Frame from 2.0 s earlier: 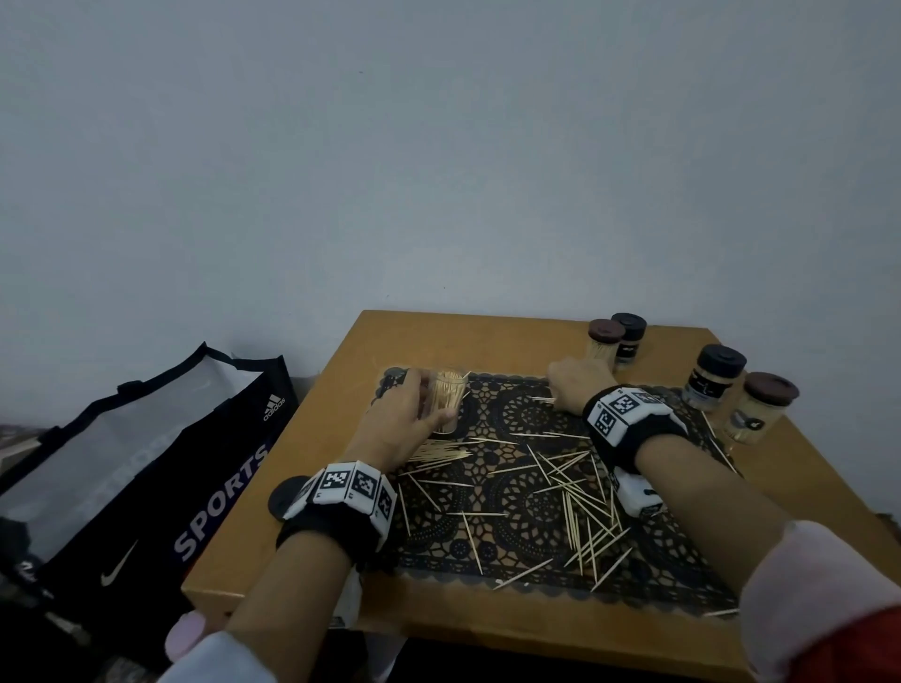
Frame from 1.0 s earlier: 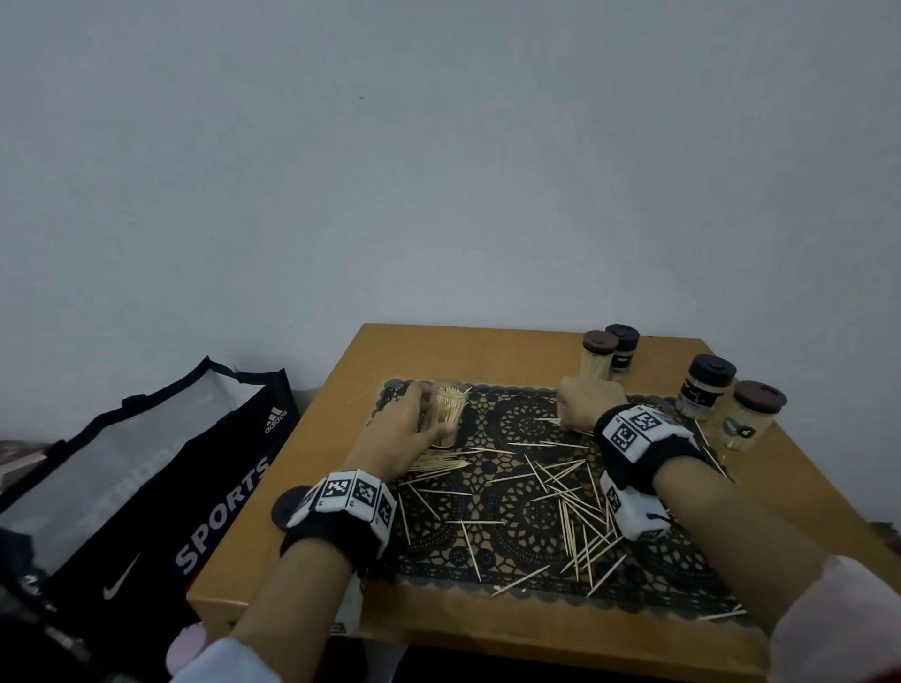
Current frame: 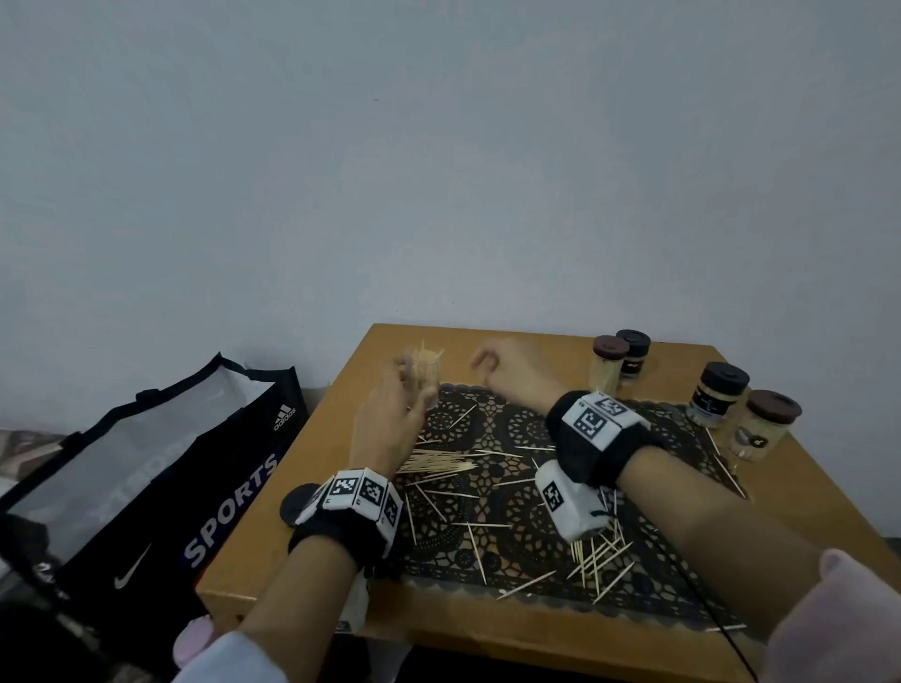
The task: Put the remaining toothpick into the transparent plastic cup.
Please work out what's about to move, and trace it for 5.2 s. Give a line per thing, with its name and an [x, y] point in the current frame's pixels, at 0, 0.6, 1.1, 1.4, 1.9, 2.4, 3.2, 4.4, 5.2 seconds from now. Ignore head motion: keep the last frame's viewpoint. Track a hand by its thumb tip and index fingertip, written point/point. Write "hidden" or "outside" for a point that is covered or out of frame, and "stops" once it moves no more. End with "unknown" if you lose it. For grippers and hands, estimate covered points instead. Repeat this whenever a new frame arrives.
transparent plastic toothpick cup: [422, 377] [411, 371] [411, 373] [414, 374] [450, 407] [461, 418] [457, 407] [476, 416] [471, 397]
small bunch of toothpicks: [441, 459] [415, 460] [436, 464] [467, 435] [487, 390] [468, 389] [462, 379] [489, 395] hidden
left hand: [436, 386]/[411, 363] [425, 380]/[397, 360] [427, 381]/[398, 363] [430, 386]/[401, 366] [460, 424]/[450, 387] [472, 429]/[459, 398] [466, 415]/[450, 385] [480, 431]/[474, 391] [474, 418]/[454, 375]
right hand: [477, 383]/[463, 376] [428, 458]/[432, 453] [455, 449]/[452, 443] [473, 431]/[478, 436] [497, 387]/[502, 389] [468, 397]/[463, 387] [472, 397]/[460, 363] [499, 386]/[490, 376] [475, 390]/[467, 362]

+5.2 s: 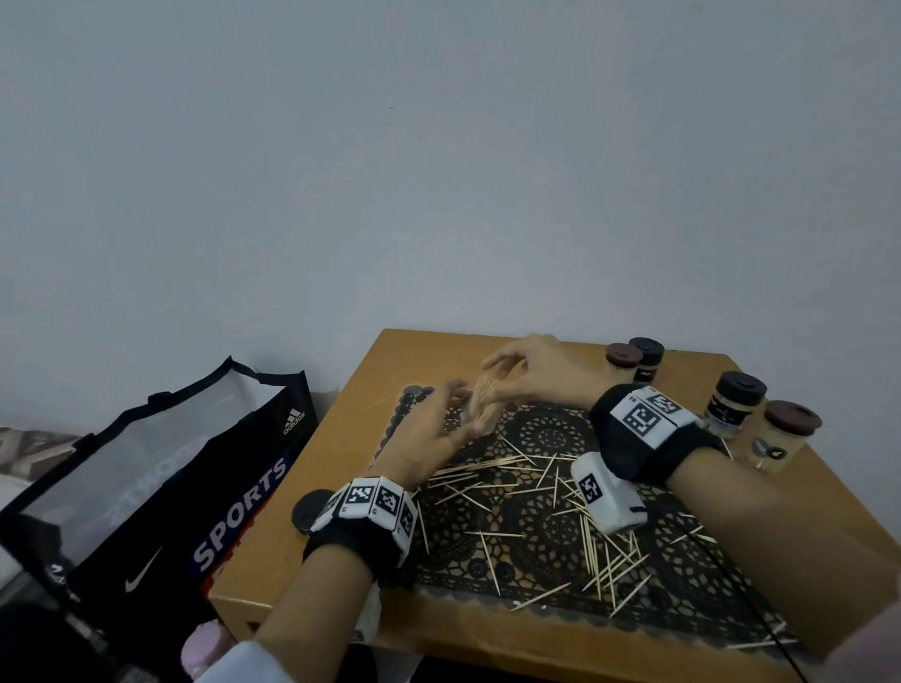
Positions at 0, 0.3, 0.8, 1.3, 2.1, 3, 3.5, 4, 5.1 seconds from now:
transparent plastic toothpick cup: [483, 404] [470, 409] [442, 403] [443, 406] [458, 420] [466, 427] [470, 425] [427, 392] [432, 396]
small bunch of toothpicks: [481, 465] [481, 465] [462, 473] [460, 473] [481, 411] [481, 420] [486, 422] hidden hidden
left hand: [486, 426]/[466, 382] [483, 432]/[466, 393] [456, 424]/[437, 390] [455, 428]/[435, 394] [457, 446]/[452, 402] [476, 455]/[464, 415] [479, 454]/[465, 417] [449, 402]/[419, 382] [451, 411]/[424, 383]
right hand: [488, 397]/[480, 369] [474, 402]/[467, 362] [467, 497]/[474, 464] [479, 466]/[481, 470] [498, 409]/[488, 411] [488, 413]/[466, 408] [486, 391]/[478, 383] [450, 479]/[447, 431] [479, 488]/[480, 483]

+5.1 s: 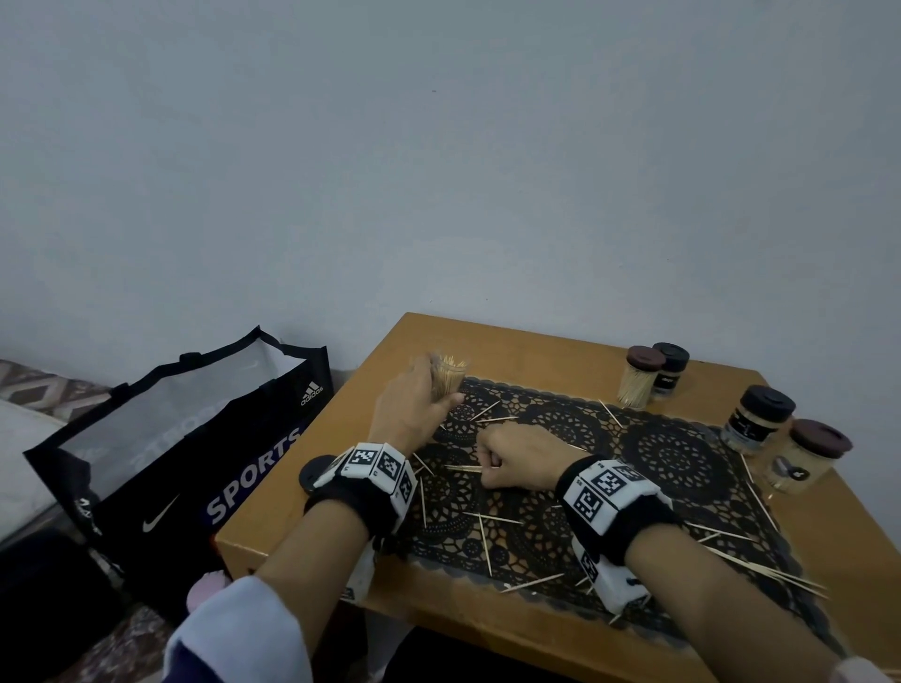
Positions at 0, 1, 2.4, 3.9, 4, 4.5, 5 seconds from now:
transparent plastic toothpick cup: [446, 377] [446, 380] [446, 382] [468, 390] [471, 393] [469, 398] [471, 401]
bunch of toothpicks: hidden hidden hidden [591, 492] [591, 492] [591, 492] [601, 508]
left hand: [463, 394]/[440, 364] [463, 397]/[442, 365] [464, 402]/[443, 372] [489, 406]/[466, 373] [489, 408]/[467, 374] [489, 419]/[468, 382] [487, 423]/[466, 387]
right hand: [483, 472]/[484, 468] [479, 476]/[473, 472] [483, 478]/[488, 472] [528, 422]/[529, 388] [544, 465]/[548, 415] [600, 479]/[572, 480] [625, 568]/[574, 482]

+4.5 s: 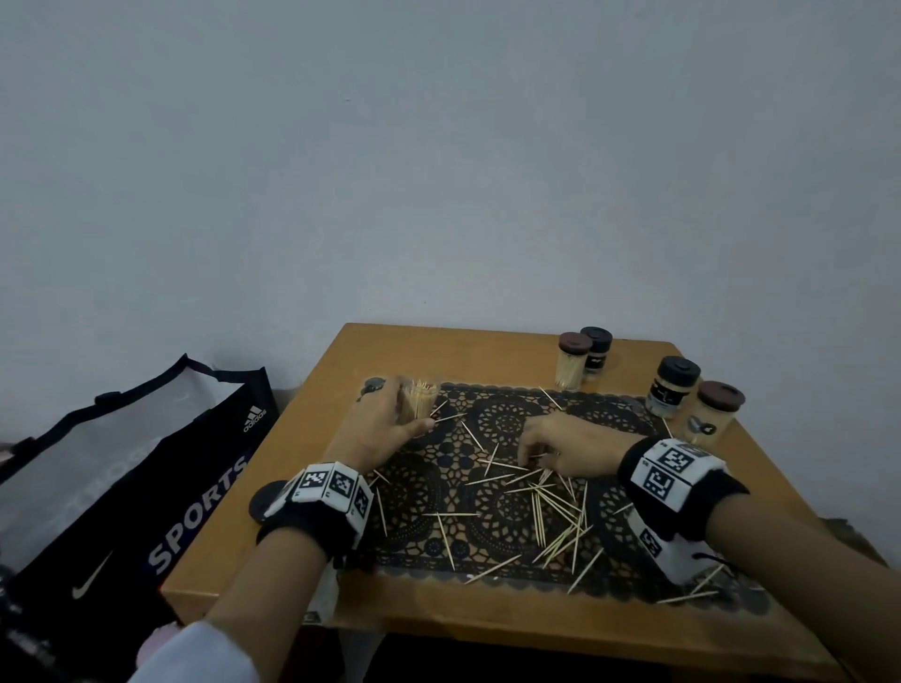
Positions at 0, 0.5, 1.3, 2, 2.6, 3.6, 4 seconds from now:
transparent plastic toothpick cup: [417, 403] [419, 405] [419, 409] [422, 410] [435, 412] [433, 408] [434, 418]
bunch of toothpicks: [542, 480] [550, 488] [547, 484] [549, 480] [450, 348] [434, 394] [436, 401]
left hand: [437, 420]/[413, 387] [436, 424]/[412, 392] [435, 430]/[413, 394] [439, 431]/[418, 395] [450, 434]/[435, 390] [451, 430]/[435, 387] [449, 437]/[434, 396]
right hand: [545, 461]/[520, 466] [574, 538]/[523, 468] [565, 475]/[562, 477] [556, 465]/[556, 469] [445, 351]/[446, 348] [432, 373]/[423, 370] [446, 392]/[447, 386]

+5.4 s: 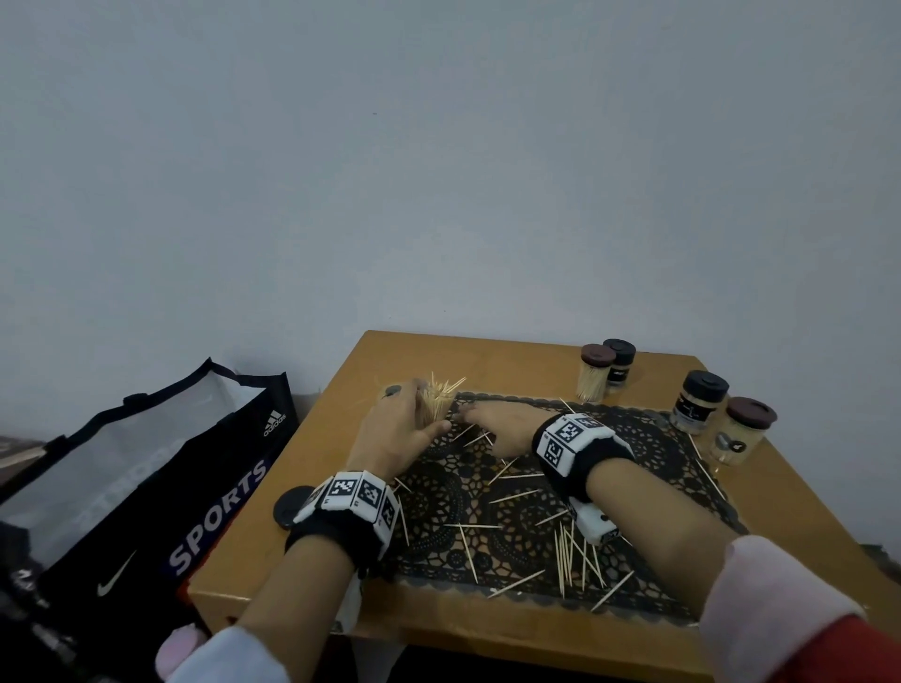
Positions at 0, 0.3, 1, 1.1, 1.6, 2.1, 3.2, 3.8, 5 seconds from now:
transparent plastic toothpick cup: [435, 404] [436, 405] [439, 409] [437, 410] [435, 412] [436, 412] [445, 422] [458, 432] [439, 389]
small bunch of toothpicks: [472, 434] [477, 436] [488, 458] [489, 463] [512, 471] [512, 503] [515, 443] [461, 412] hidden
left hand: [453, 422]/[429, 388] [453, 423]/[429, 387] [456, 426]/[433, 389] [455, 427]/[432, 390] [453, 432]/[431, 395] [453, 433]/[433, 395] [459, 444]/[440, 403] [474, 457]/[459, 415] [468, 417]/[436, 366]
right hand: [495, 440]/[457, 422] [492, 427]/[476, 429] [496, 450]/[490, 449] [498, 453]/[495, 454] [527, 483]/[505, 472] [525, 501]/[515, 485] [509, 445]/[513, 448] [470, 414]/[458, 407] [442, 392]/[442, 362]

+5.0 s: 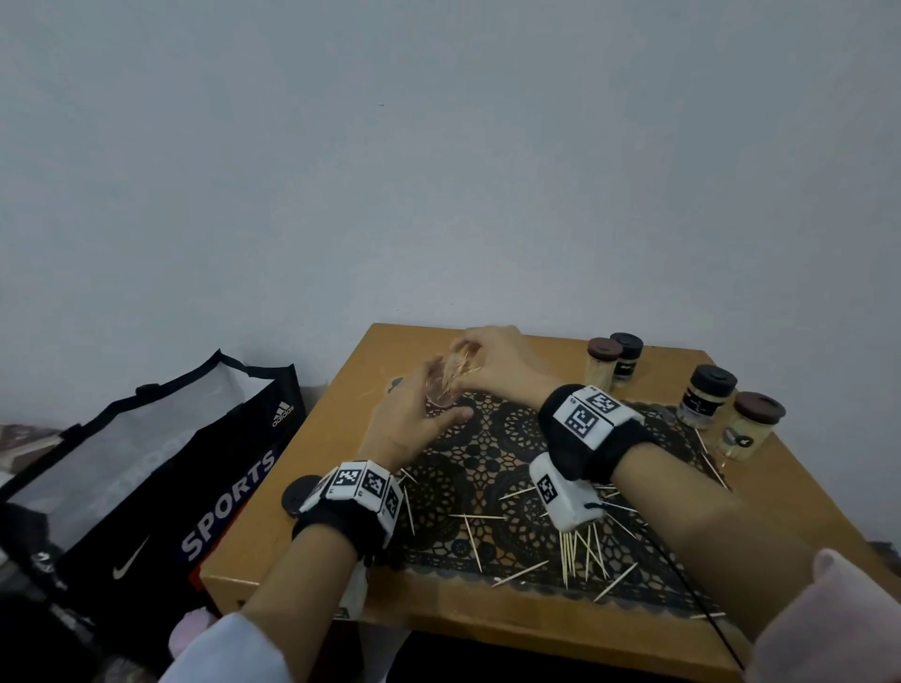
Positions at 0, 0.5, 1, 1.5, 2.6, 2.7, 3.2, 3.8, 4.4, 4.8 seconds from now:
transparent plastic toothpick cup: [445, 382] [347, 378] [342, 386] [376, 383] [403, 395] [409, 399] [425, 406] [405, 395] [405, 399] [408, 403]
small pinch of toothpicks: hidden [401, 469] [378, 492] [421, 450] [432, 371] [429, 383] [429, 395] hidden hidden hidden
small pinch of toothpicks: hidden hidden hidden hidden [473, 528] [473, 528] [473, 528] [473, 528] [464, 543] [477, 496]
left hand: [473, 410]/[443, 359] [375, 396]/[347, 382] [370, 403]/[347, 388] [400, 394]/[377, 377] [423, 414]/[401, 386] [428, 420]/[407, 390] [444, 428]/[422, 404] [426, 409]/[400, 380] [425, 415]/[399, 388] [427, 423]/[402, 398]
right hand: [448, 384]/[448, 355] [405, 449]/[397, 402] [394, 483]/[393, 474] [438, 437]/[434, 447] [448, 368]/[449, 373] [439, 376]/[439, 377] [421, 384]/[420, 373] [481, 527]/[419, 504] [475, 531]/[482, 532] [493, 498]/[494, 498]

